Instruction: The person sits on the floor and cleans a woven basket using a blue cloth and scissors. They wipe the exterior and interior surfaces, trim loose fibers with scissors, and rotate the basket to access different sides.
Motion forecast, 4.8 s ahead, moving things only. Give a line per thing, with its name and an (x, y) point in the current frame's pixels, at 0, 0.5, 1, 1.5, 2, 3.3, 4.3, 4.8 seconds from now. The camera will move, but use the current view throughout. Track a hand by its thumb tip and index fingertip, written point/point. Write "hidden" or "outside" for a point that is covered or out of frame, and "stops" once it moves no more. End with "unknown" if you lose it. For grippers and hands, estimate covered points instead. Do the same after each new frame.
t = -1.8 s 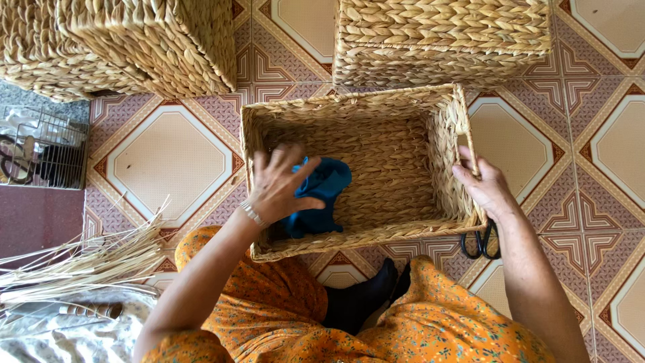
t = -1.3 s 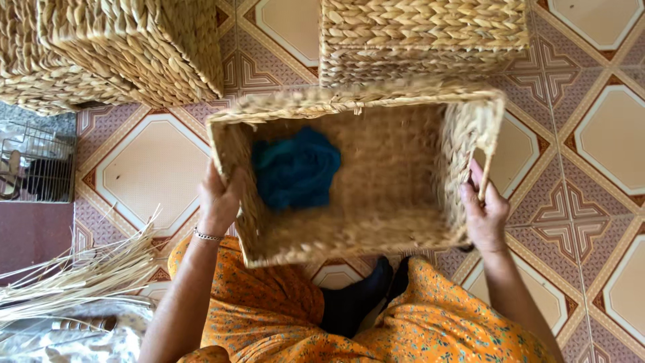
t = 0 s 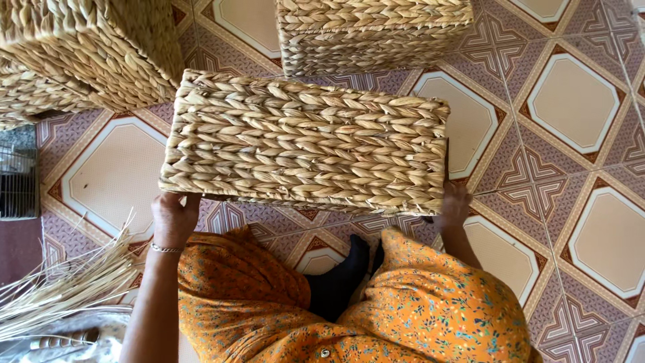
large black-handled scissors: (444, 192) (449, 188) (481, 164) hidden hidden (627, 141) (637, 113) (641, 128)
left hand: (197, 186)/(193, 187) (176, 190)/(136, 152) (285, 198)/(284, 185) (261, 188)/(263, 183) (265, 180)/(265, 177) (372, 152)/(384, 153) (366, 178)/(386, 180) (389, 163)/(396, 169)
right hand: (441, 209)/(447, 176) (448, 187)/(460, 182) (505, 144)/(487, 123) (370, 236)/(353, 185) (370, 235)/(349, 193) (482, 248)/(492, 200) (472, 221)/(491, 183) (472, 229)/(495, 191)

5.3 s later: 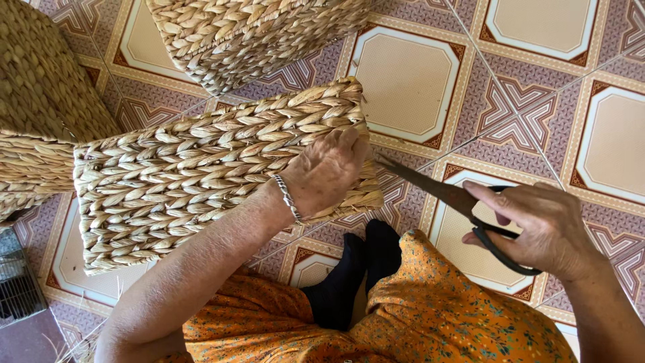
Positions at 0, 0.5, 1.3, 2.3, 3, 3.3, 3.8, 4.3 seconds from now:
rectangular woven basket: (227, 173) (227, 173) (227, 173) (240, 189) (221, 211) stops
large black-handled scissors: (462, 202) (449, 198) (459, 175) (251, 147) (243, 175) (258, 145) (258, 160) (263, 156)
left hand: (346, 154)/(355, 144) (308, 193)/(319, 192) (317, 260)/(331, 236) (186, 247)/(201, 218) (235, 279)/(253, 269) (140, 211)/(143, 207) (160, 155)/(165, 154) (162, 152)/(172, 151)
right hand: (464, 233)/(467, 189) (452, 226)/(451, 181) (455, 204)/(465, 156) (270, 177)/(251, 128) (269, 198)/(237, 161) (278, 175)/(252, 128) (283, 186)/(252, 142) (301, 165)/(255, 137)

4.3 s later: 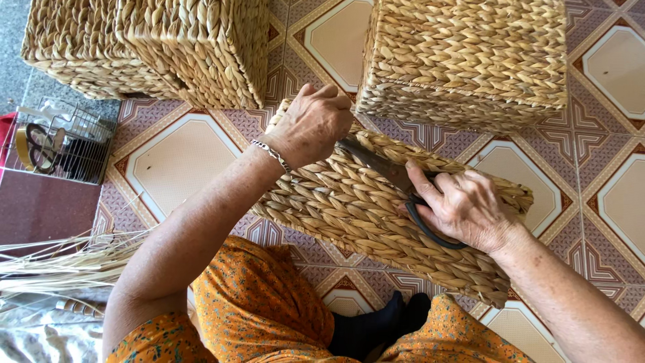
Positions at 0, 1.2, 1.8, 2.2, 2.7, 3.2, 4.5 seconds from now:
rectangular woven basket: (388, 204) (388, 204) (388, 204) (376, 206) (377, 203) (371, 200) (371, 200)
large black-handled scissors: (401, 182) (385, 176) (361, 166) (351, 164) (385, 182) (414, 222) (467, 215)
left hand: (330, 129)/(339, 133) (291, 115)/(287, 125) (280, 117)/(288, 112) (277, 176)/(265, 139) (273, 161)/(277, 142) (220, 222)/(217, 219) (325, 238)/(328, 233)
right hand: (423, 207)/(412, 166) (387, 207)/(393, 159) (367, 198)/(369, 151) (362, 191)/(358, 147) (388, 217)/(391, 167) (417, 255)/(422, 207) (461, 240)/(467, 204)

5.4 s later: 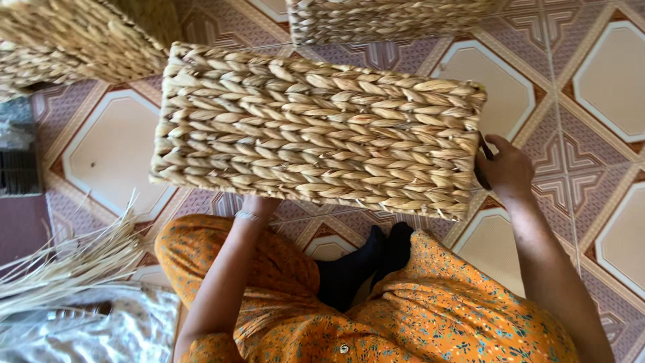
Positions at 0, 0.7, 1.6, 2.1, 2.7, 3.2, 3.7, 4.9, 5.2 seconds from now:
rectangular woven basket: (317, 131) (317, 131) (325, 137) (336, 146) (332, 141) (336, 154) (332, 135) (333, 135) (341, 127)
blue cloth: hidden (241, 213) (337, 141) (222, 108) (418, 165) (227, 110) (408, 121) (419, 96) (209, 136)
large black-handled scissors: (484, 161) hidden hidden hidden hidden hidden (441, 205) stops
left hand: (284, 178)/(280, 163) (217, 211)/(216, 197) (366, 169)/(367, 133) (213, 109)/(212, 83) (437, 197)/(443, 188) (238, 103)/(215, 89) (436, 172)/(432, 101) (231, 169)/(201, 127) (227, 175)/(204, 135)
right hand: (473, 148)/(486, 133) (500, 131)/(496, 121) (455, 133)/(490, 97) (460, 142)/(495, 102) (485, 137)/(498, 106) (462, 137)/(490, 103) (476, 67)/(467, 50) (422, 100)/(460, 43) (235, 170)/(214, 139)

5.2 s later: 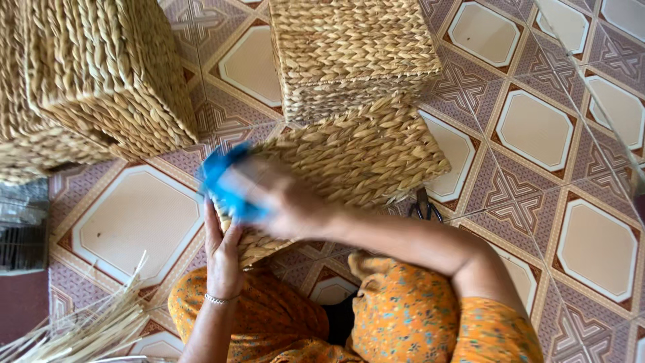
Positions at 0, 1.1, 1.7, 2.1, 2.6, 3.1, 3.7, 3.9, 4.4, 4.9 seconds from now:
rectangular woven basket: (328, 176) (332, 187) (333, 180) (332, 183) (350, 187) (249, 150) (222, 144) (231, 137) (261, 120) (254, 137)
blue cloth: (232, 182) (258, 196) (272, 169) (298, 176) (432, 140) (381, 127) (394, 69) (312, 43) (137, 160) (264, 52)
left hand: (239, 222)/(215, 194) (226, 232)/(214, 205) (222, 236)/(216, 207) (212, 238)/(213, 213) (241, 222)/(256, 223) (132, 245)/(108, 204) (126, 221)/(66, 184) (155, 185)/(100, 154) (169, 182)/(151, 150) (182, 174)/(120, 133)
right hand: (251, 209)/(237, 181) (268, 194)/(258, 199) (280, 202)/(269, 192) (321, 175)/(311, 171) (442, 138)/(450, 121) (386, 127)/(389, 120) (414, 62)/(419, 35) (335, 52)/(325, 23) (137, 181)/(115, 171) (284, 68)/(267, 52)

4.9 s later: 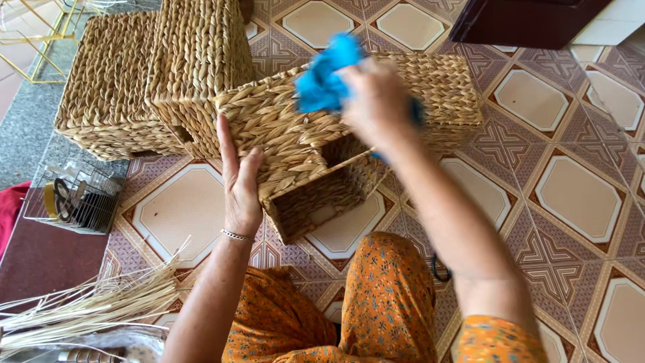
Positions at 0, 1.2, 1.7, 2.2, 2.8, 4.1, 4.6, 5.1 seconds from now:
rectangular woven basket: (307, 146) (288, 133) stops
blue cloth: (338, 81) (247, 98) (238, 117) stops
large black-handled scissors: (439, 264) (445, 247) (447, 249) (451, 258) (404, 235) (395, 231) (325, 215) (324, 212)
left hand: (256, 155)/(219, 114) (241, 141)/(240, 76) (282, 183)/(287, 190) (361, 164)/(358, 162) (357, 165)/(358, 164) (257, 225)/(260, 222) (225, 184)/(207, 167) (226, 197)/(214, 193)
right hand: (350, 95)/(341, 81) (430, 257)/(444, 242) (437, 265)/(457, 255) (434, 253)/(442, 259) (419, 259)/(396, 233) (396, 244)/(390, 229) (330, 236)/(320, 204) (321, 230)/(316, 195)

